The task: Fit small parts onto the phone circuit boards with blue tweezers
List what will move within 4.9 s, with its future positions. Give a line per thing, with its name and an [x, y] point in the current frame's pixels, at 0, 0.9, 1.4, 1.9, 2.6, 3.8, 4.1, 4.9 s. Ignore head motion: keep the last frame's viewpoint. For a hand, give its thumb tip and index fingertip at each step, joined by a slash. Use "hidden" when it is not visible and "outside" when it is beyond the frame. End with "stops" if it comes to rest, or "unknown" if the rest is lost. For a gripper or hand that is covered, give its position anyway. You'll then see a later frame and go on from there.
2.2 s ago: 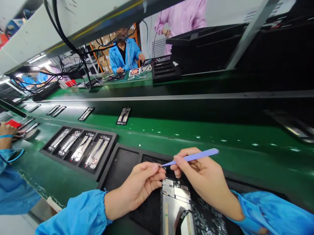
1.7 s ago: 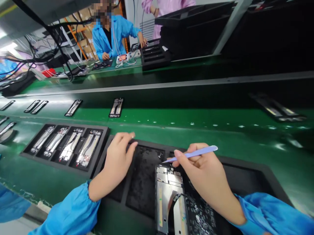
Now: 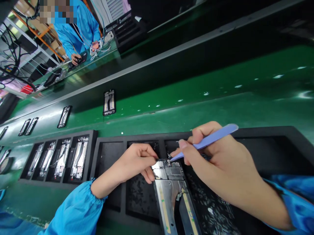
blue tweezers: [204, 142] [199, 142] [197, 143] [197, 126] [206, 117] [250, 96] [208, 133] [200, 159]
open phone with circuit board: [176, 199] [175, 206] [176, 209] hidden outside [155, 64] stops
open phone with circuit board: [109, 102] [109, 102] [109, 102] [109, 102] [109, 102] [143, 117] [164, 177] [174, 205]
left hand: [157, 164]/[157, 161] [158, 164]/[157, 162] [158, 162]/[157, 162] [179, 180]/[169, 159] [188, 218]/[159, 171] [153, 130]/[121, 112] [187, 229]/[141, 186] [167, 174]/[165, 160]
right hand: [177, 143]/[190, 146] [177, 144]/[190, 147] [181, 145]/[186, 146] [183, 122]/[187, 119] [193, 111]/[191, 112] [228, 88]/[210, 99] [201, 131]/[197, 139] [184, 151]/[187, 156]

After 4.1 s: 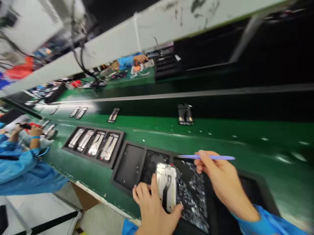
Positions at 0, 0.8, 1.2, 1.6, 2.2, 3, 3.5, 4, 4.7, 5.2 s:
blue tweezers: [206, 157] [199, 171] [197, 170] [202, 169] [217, 176] [199, 181] [200, 173] [189, 167] [174, 159] [176, 154]
open phone with circuit board: [166, 187] [168, 184] [169, 182] [171, 179] [172, 173] [169, 182] [170, 185] [170, 183] [171, 185] [171, 181]
left hand: [178, 214]/[153, 179] [175, 175]/[175, 167] [176, 175]/[175, 167] [177, 168]/[175, 167] [173, 161]/[174, 163] [183, 209]/[194, 202] [181, 219]/[188, 201] [184, 217]/[187, 201] [182, 224]/[186, 202] [178, 200]/[184, 206]
right hand: [202, 154]/[200, 160] [190, 163]/[191, 169] [190, 162]/[191, 169] [199, 161]/[197, 166] [205, 170]/[204, 168] [198, 177]/[190, 170] [197, 172]/[190, 166] unknown

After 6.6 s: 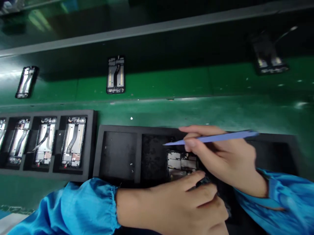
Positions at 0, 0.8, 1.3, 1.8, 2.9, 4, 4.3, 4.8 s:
blue tweezers: [211, 138] [213, 154] [261, 139] outside outside outside [298, 133] [236, 157]
open phone with circuit board: [183, 175] [238, 224] [252, 227] hidden hidden hidden hidden hidden
open phone with circuit board: [116, 74] [116, 74] [116, 74] [116, 74] [136, 76] [158, 114] [187, 202] [205, 221]
left hand: [215, 220]/[208, 215] [166, 152]/[172, 153] [168, 156]/[173, 154] [172, 157]/[164, 149] [165, 71]/[151, 63] [163, 136]/[141, 105] [182, 229]/[163, 200] [196, 179]/[194, 163]
right hand: [186, 140]/[179, 140] [191, 156]/[191, 159] [222, 138]/[215, 144] outside/[284, 137] outside/[299, 104] outside/[290, 92] [296, 134]/[245, 136] [225, 155]/[219, 155]

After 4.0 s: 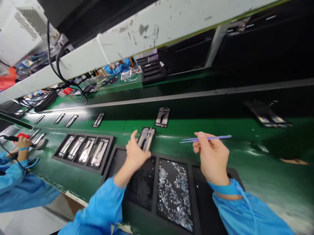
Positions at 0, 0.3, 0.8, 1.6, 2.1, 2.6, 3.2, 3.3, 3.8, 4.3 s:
blue tweezers: [206, 138] [182, 149] [179, 167] [194, 178] [187, 194] [186, 196] [197, 185] [190, 200] [192, 195] [193, 209]
open phone with circuit board: [145, 140] [158, 202] [156, 211] [157, 218] [156, 219] [157, 219] [160, 204] [160, 204] [158, 204] [159, 207]
left hand: [147, 152]/[137, 134] [153, 225]/[139, 187] [161, 181]/[162, 172] [162, 172]/[161, 173] [162, 169]/[163, 171] [162, 169]/[162, 171] [164, 211]/[166, 194] [163, 209]/[166, 194] [162, 206]/[165, 193] [161, 206]/[165, 193]
right hand: [198, 132]/[194, 136] [172, 147]/[175, 153] [169, 163]/[175, 169] [181, 173]/[180, 170] [186, 192]/[174, 185] [185, 193]/[175, 188] [185, 180]/[181, 178] [183, 191]/[178, 184] [183, 187]/[181, 183] [185, 196]/[183, 194]

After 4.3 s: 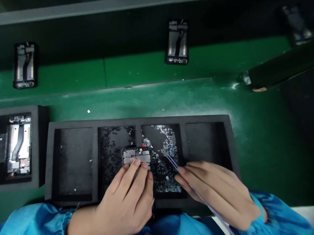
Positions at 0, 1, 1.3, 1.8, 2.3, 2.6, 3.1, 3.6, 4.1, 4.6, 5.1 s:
blue tweezers: [199, 195] [188, 173] [145, 138] [148, 135] [150, 147] [150, 158] [134, 137] [128, 145] [152, 135] [157, 152] [157, 151]
open phone with circuit board: [137, 171] [130, 172] [129, 172] [131, 170] [130, 170] [131, 170] [130, 169] [129, 169] [124, 173] [126, 203] [137, 202]
left hand: [149, 195]/[151, 175] [151, 203]/[150, 176] [149, 201]/[148, 178] [149, 200]/[148, 177] [149, 199]/[148, 177] [149, 201]/[149, 179] [151, 202]/[149, 178] [148, 198]/[148, 177] [147, 201]/[147, 184] [119, 146]/[129, 147] [124, 151]/[134, 149]
right hand: [180, 172]/[179, 174] [165, 158]/[152, 162] [131, 143]/[126, 149] [133, 140]/[128, 149] [132, 149]/[126, 149] [132, 157]/[123, 154] [123, 142]/[114, 141] [121, 147]/[110, 147] [132, 135]/[129, 141] [136, 145]/[154, 161] [141, 144]/[147, 155]

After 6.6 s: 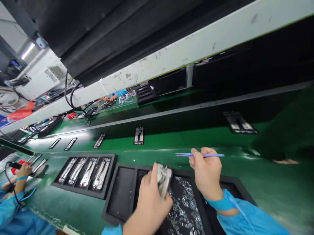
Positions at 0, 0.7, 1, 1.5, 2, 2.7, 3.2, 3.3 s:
blue tweezers: [198, 155] [200, 149] [200, 152] [181, 179] [180, 179] [182, 179] [202, 201] [200, 223]
open phone with circuit board: [163, 181] [162, 133] stops
open phone with circuit board: [139, 135] [142, 133] [149, 156] [167, 221] [167, 228] [168, 229] stops
left hand: [163, 191]/[154, 162] [146, 134]/[140, 132] [154, 165]/[139, 149] [164, 204]/[157, 179] [166, 193]/[165, 183] [166, 191]/[165, 182] [165, 180]/[165, 183] [165, 179]/[165, 182]
right hand: [190, 147]/[202, 153] [194, 142]/[198, 144] [195, 144]/[194, 149] [174, 174]/[177, 189] [173, 173]/[176, 189] [174, 172]/[176, 178] [190, 196]/[184, 191] [191, 217]/[182, 213]

